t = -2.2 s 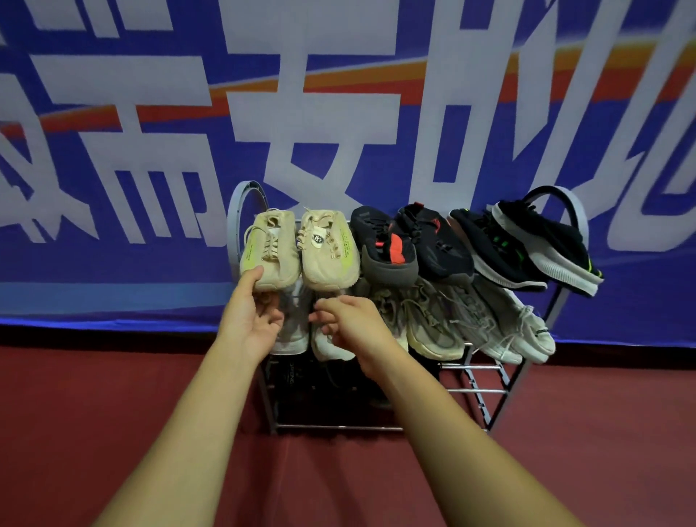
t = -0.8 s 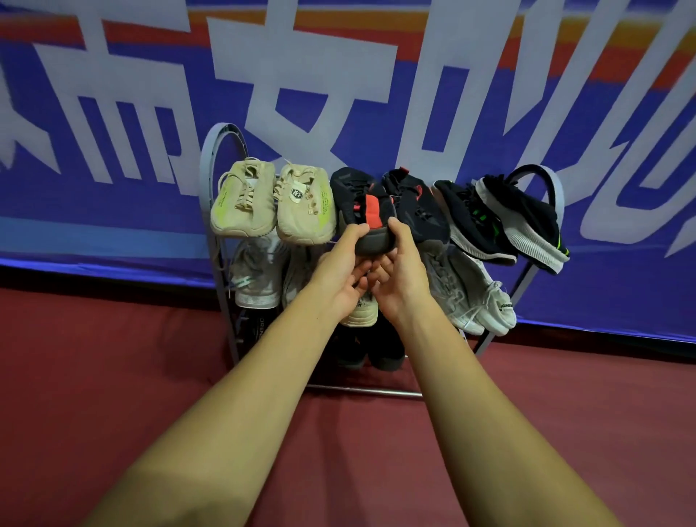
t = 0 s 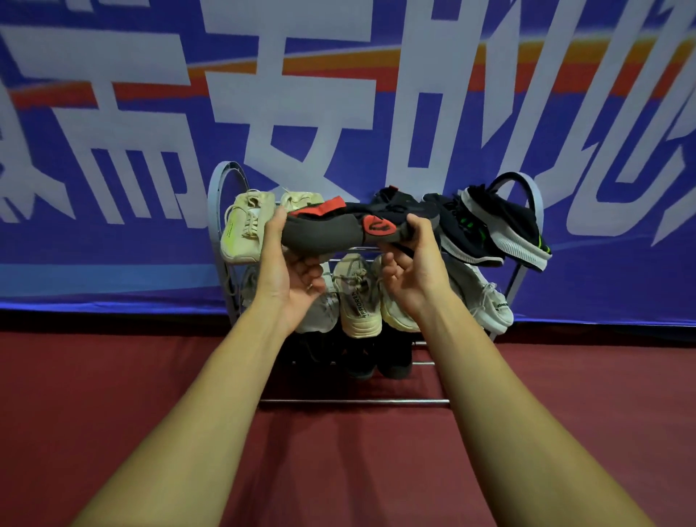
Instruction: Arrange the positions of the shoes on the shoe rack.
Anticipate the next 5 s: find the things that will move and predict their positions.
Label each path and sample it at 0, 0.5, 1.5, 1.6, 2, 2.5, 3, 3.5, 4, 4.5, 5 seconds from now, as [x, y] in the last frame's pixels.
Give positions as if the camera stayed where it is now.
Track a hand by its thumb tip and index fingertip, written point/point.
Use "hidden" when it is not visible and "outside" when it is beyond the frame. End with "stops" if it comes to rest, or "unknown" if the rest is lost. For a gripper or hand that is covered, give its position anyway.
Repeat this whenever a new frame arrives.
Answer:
black sneaker with red heel tab: [353, 225] [343, 210] [360, 225] [358, 225] [357, 220] stops
black sneaker with green stripes and white sole: [505, 226] [505, 226] [505, 226] [505, 226] [505, 226] [505, 226] [505, 226] [509, 224] [519, 224] [503, 216] [524, 178]
left hand: [287, 209]/[320, 243] [316, 197]/[317, 209] [355, 244]/[353, 248] [357, 241]/[357, 248] [372, 247]/[369, 255] [379, 257]/[377, 260] [457, 256]/[454, 261] [526, 236]/[517, 243] [541, 200]/[517, 213] [443, 187]/[433, 196] [501, 199]/[508, 195]
right hand: [401, 219]/[387, 232] [412, 208]/[378, 224] [381, 248]/[374, 260] [382, 250]/[379, 260] [380, 248]/[382, 263] [393, 250]/[384, 264] [492, 253]/[478, 272] [539, 245]/[518, 264] [574, 248]/[567, 262] [623, 222]/[622, 240] [578, 181]/[564, 207]

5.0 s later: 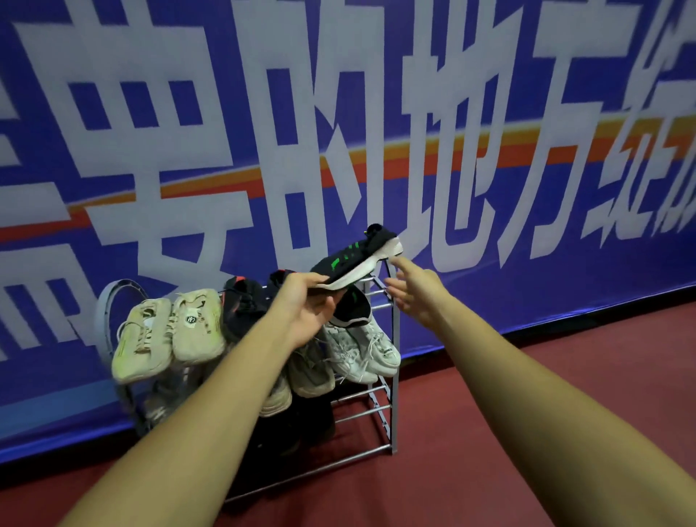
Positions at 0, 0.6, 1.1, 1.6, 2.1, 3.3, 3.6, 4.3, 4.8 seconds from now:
black sneaker with green stripes and white sole: [357, 259] [362, 262] [368, 271] [368, 278] stops
white knit sneaker with green logo: [165, 396] [165, 396] [165, 396] [165, 396] [165, 396] [169, 394] [158, 405] [191, 409] [193, 400]
left hand: [331, 285]/[337, 280] [372, 297]/[372, 296] [382, 305]/[382, 311] [352, 324]/[354, 325] [221, 397]/[226, 404] [179, 404]/[176, 418] [154, 423]/[155, 429] [129, 428]/[134, 433] [209, 409]/[208, 411]
right hand: [387, 258]/[390, 274] [374, 277]/[383, 281] [386, 297]/[393, 296] [389, 297]/[398, 311] [264, 365]/[269, 361] [171, 451]/[190, 434] [184, 430]/[191, 428] [236, 401]/[242, 399] [225, 407]/[233, 402]

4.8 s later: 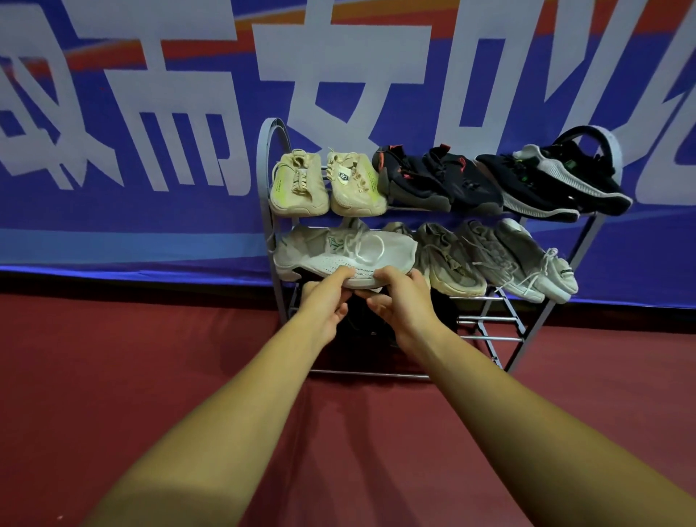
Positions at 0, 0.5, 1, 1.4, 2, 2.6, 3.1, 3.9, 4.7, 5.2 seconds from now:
white knit sneaker with green logo: [346, 254] [336, 250] [314, 247] [306, 251] stops
beige chunky sneaker: [397, 230] [397, 230] [397, 230] [397, 230] [397, 230] [397, 230] [406, 261] [388, 282] [398, 276] [422, 261]
left hand: [357, 270]/[351, 275] [322, 254]/[315, 258] [314, 271]/[309, 275] [304, 282]/[297, 281] [304, 285]/[297, 284] [320, 284]/[318, 292] [414, 276]/[409, 289] [348, 280]/[358, 288] [374, 256]/[368, 258] [426, 283]/[420, 287]
right hand: [378, 271]/[383, 271] [372, 257]/[357, 277] [327, 275]/[328, 282] [318, 285]/[321, 272] [350, 289]/[348, 289] [365, 285]/[367, 297] [424, 281]/[421, 296] [445, 268]/[431, 282] [450, 305]/[452, 310] [443, 295]/[442, 296]

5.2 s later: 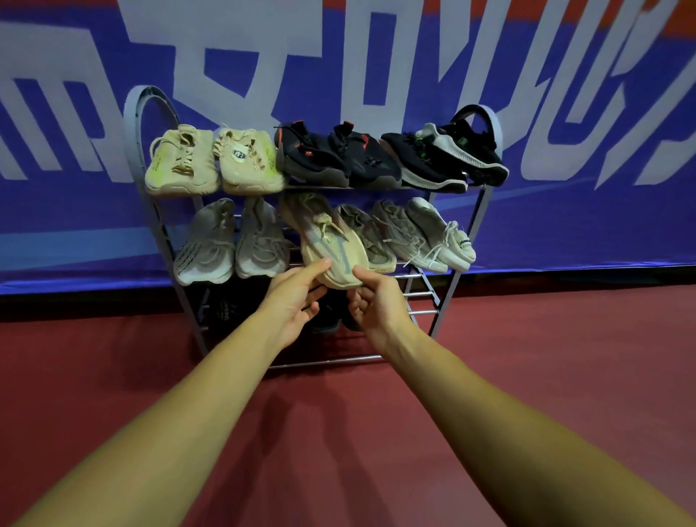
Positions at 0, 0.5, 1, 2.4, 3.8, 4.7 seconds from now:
white laced sneaker: [442, 234] [442, 234] [442, 234] [442, 234] [441, 237] [394, 227]
left hand: [332, 262]/[326, 267] [322, 261]/[323, 267] [320, 265]/[315, 266] [329, 262]/[327, 271] [442, 236]/[441, 244] [369, 219]/[376, 232]
right hand: [351, 273]/[349, 274] [332, 267]/[329, 271] [323, 258]/[317, 268] [361, 256]/[352, 271] [474, 271]/[475, 271] [469, 246]/[473, 239]

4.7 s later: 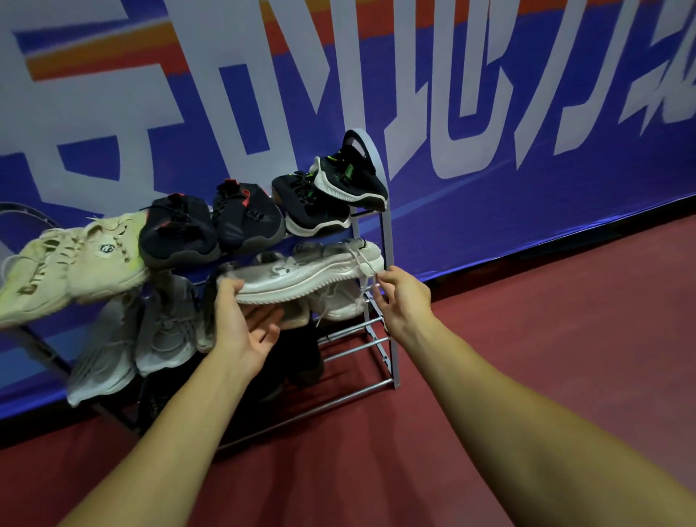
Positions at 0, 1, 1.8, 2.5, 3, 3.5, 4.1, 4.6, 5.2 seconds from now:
white laced sneaker: [304, 273] [356, 265] stops
black sneaker with gray and white pattern: [158, 402] [158, 402] [158, 402] [158, 402] [158, 402] [158, 398] [156, 419] [175, 414] [211, 375]
left hand: [253, 284]/[272, 291] [366, 292]/[363, 289] [365, 295]/[367, 299] [231, 412]/[237, 415] [169, 421]/[174, 431] [162, 410]/[168, 423] [116, 449]/[118, 459] [101, 434]/[118, 438] [171, 400]/[193, 405]
right hand: [376, 278]/[381, 268] [371, 278]/[375, 290] [386, 280]/[384, 296] [308, 365]/[323, 379] [213, 410]/[229, 425] [195, 421]/[200, 433] [195, 394]/[207, 400] [233, 367]/[237, 380] [241, 377]/[239, 377]

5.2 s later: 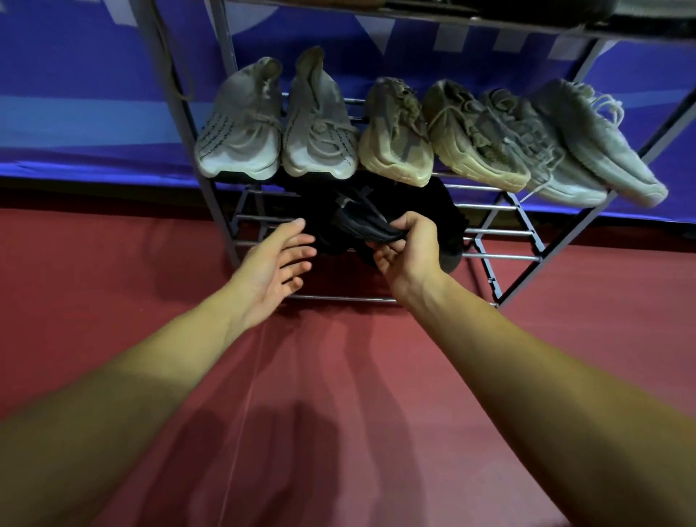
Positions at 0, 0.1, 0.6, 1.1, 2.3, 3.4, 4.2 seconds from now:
black sneaker with gray and white pattern: [350, 213] [339, 211] [284, 220] [262, 219] [267, 224] stops
left hand: [303, 222]/[316, 240] [315, 216]/[323, 231] [269, 235]/[263, 233] [258, 229]/[252, 235] [364, 257]/[361, 272] [336, 251]/[335, 255] [339, 205]/[349, 220]
right hand: [386, 230]/[385, 229] [367, 231]/[364, 227] [318, 260]/[311, 263] [352, 270]/[347, 275] [437, 243]/[433, 255] [452, 254]/[449, 260] [495, 257]/[519, 271]

